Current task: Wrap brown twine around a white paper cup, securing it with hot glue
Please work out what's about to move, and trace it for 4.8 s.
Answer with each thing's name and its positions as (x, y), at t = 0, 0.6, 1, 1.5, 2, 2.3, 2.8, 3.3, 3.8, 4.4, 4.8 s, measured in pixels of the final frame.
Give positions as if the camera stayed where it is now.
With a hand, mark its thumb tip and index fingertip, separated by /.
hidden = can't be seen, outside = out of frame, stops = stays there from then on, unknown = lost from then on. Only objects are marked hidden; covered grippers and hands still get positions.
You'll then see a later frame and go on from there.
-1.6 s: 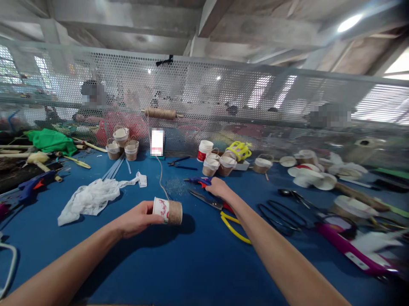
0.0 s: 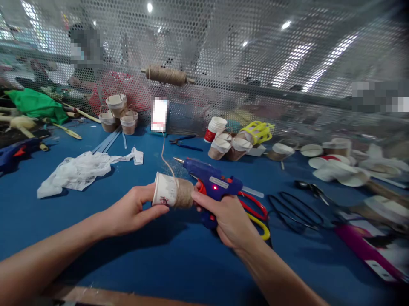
white paper cup partly wrapped in twine: (173, 191) (160, 182) (159, 180) (158, 180) (161, 182) (160, 181) (159, 180) (163, 184) stops
blue hot glue gun: (213, 182) (214, 187) (211, 196) (211, 198) (215, 194) (214, 196) (214, 197) (218, 191) (215, 198) (216, 198) (221, 194)
left hand: (167, 208)/(173, 208) (160, 194)/(160, 194) (159, 190)/(167, 182) (159, 191)/(168, 183) (159, 196)/(166, 192) (158, 194)/(163, 191) (158, 192)/(166, 188) (157, 198)/(163, 196) (157, 192)/(162, 188) (158, 191)/(163, 188) (157, 196)/(162, 195)
right hand: (191, 191)/(192, 193) (197, 199)/(199, 206) (196, 204)/(195, 195) (196, 206)/(197, 193) (201, 199)/(198, 200) (201, 201)/(198, 201) (200, 206)/(196, 198) (211, 203)/(195, 201) (198, 204)/(195, 202) (202, 208)/(197, 201) (212, 209)/(196, 203)

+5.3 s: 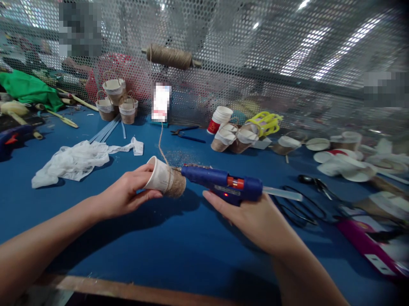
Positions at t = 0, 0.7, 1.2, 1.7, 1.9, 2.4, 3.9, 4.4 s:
white paper cup partly wrapped in twine: (166, 178) (162, 174) (161, 171) (163, 172) (163, 173) (167, 181) (174, 197) (173, 195)
blue hot glue gun: (225, 184) (223, 190) (225, 176) (217, 153) (215, 153) (219, 164) stops
brown twine strand: (160, 148) (160, 148) (160, 148) (160, 148) (160, 148) (158, 150) (184, 154) (180, 155)
left hand: (160, 193)/(165, 193) (158, 187)/(166, 184) (157, 183)/(162, 179) (158, 184)/(162, 182) (158, 185)/(162, 184) (162, 193)/(165, 192) (165, 211)/(168, 212) (165, 209)/(166, 212)
right hand: (205, 194)/(216, 207) (205, 201)/(204, 200) (207, 189)/(206, 191) (208, 156)/(207, 159) (208, 155)/(209, 156) (162, 152)/(158, 161) (181, 170)/(185, 175) (178, 171)/(180, 178)

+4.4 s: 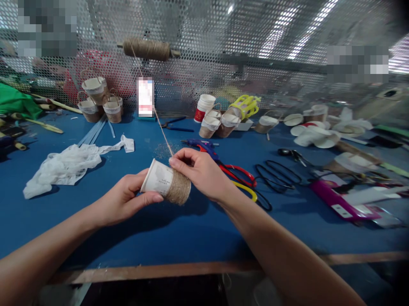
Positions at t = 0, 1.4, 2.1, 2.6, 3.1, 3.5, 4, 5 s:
white paper cup partly wrapped in twine: (167, 182) (150, 171) (158, 179) (170, 201) (170, 238) (160, 182) (157, 188) (157, 181)
brown twine strand: (168, 144) (145, 144) (152, 148) (158, 156) (140, 164) (142, 159) stops
left hand: (160, 196)/(163, 198) (156, 175)/(157, 167) (161, 192)/(162, 191) (170, 217)/(168, 219) (157, 247)/(163, 244) (162, 188)/(165, 182) (164, 192)/(166, 194) (158, 173)/(166, 177)
right hand: (169, 160)/(171, 166) (158, 180)/(156, 161) (154, 147)/(153, 151) (157, 138)/(145, 137) (158, 212)/(158, 213) (165, 149)/(163, 154) (156, 179)/(143, 179) (203, 149)/(204, 149)

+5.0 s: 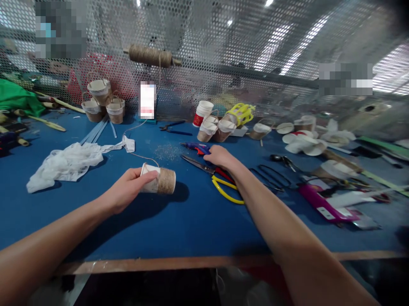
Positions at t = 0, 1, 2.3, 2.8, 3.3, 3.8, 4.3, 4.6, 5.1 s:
white paper cup partly wrapped in twine: (158, 179) (153, 175) (152, 175) (151, 174) (152, 171) stops
blue hot glue gun: (202, 149) (197, 174) (193, 178) (193, 178) (196, 177) (199, 175) (205, 171) (205, 171) (199, 178)
left hand: (159, 172)/(167, 176) (153, 164)/(161, 171) (153, 164)/(160, 174) (152, 164)/(160, 173) (153, 165)/(158, 175) (153, 168)/(157, 178) (156, 173)/(155, 186) (155, 175)/(155, 185) (154, 166)/(164, 171)
right hand: (201, 152)/(202, 152) (189, 185)/(193, 190) (187, 187)/(192, 190) (188, 187)/(191, 190) (188, 184)/(193, 191) (193, 181)/(193, 189) (201, 182)/(192, 183) (206, 184)/(192, 184) (192, 184)/(194, 191)

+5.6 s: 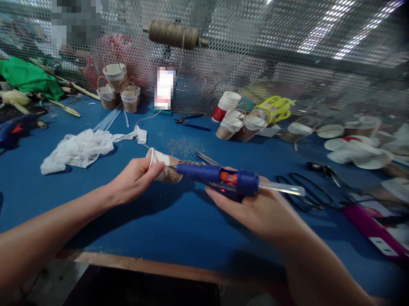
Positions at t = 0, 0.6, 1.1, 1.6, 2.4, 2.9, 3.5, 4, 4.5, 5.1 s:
blue hot glue gun: (222, 179) (219, 182) (218, 183) (223, 180) (232, 175) (234, 173) (234, 176) (225, 182) (216, 184) (224, 180)
left hand: (162, 163)/(163, 177) (165, 163)/(174, 169) (165, 162)/(174, 167) (165, 160)/(173, 168) (164, 179)/(164, 186) (166, 181)/(165, 188) (164, 177)/(165, 184) (162, 166)/(159, 181) (164, 161)/(174, 167) (162, 164)/(162, 178)
right hand: (210, 183)/(209, 192) (209, 188)/(213, 197) (209, 191)/(214, 198) unknown

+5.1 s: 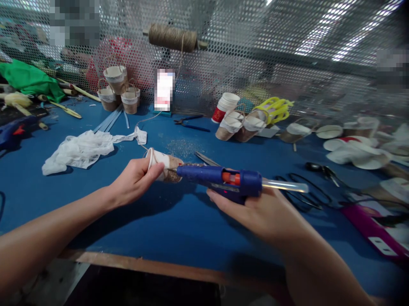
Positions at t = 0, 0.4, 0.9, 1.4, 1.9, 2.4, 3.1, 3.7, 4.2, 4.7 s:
white paper cup partly wrapped in twine: (164, 166) (165, 167) (169, 171) (166, 169) (171, 175) (177, 195) (178, 202) (175, 188) (177, 193) (178, 191)
blue hot glue gun: (222, 180) (227, 177) (226, 172) (243, 133) (222, 149) (232, 156) stops
brown twine strand: (146, 148) (146, 148) (146, 148) (146, 148) (146, 148) (155, 155) (148, 160) (181, 141) (180, 146) (176, 151)
left hand: (162, 164)/(162, 178) (163, 168)/(159, 181) (165, 176)/(160, 187) (162, 166)/(159, 181) (166, 176)/(158, 190) (175, 195)/(166, 206) (176, 195)/(163, 210) (174, 186)/(176, 187) (176, 197)/(177, 199) (176, 199)/(172, 204)

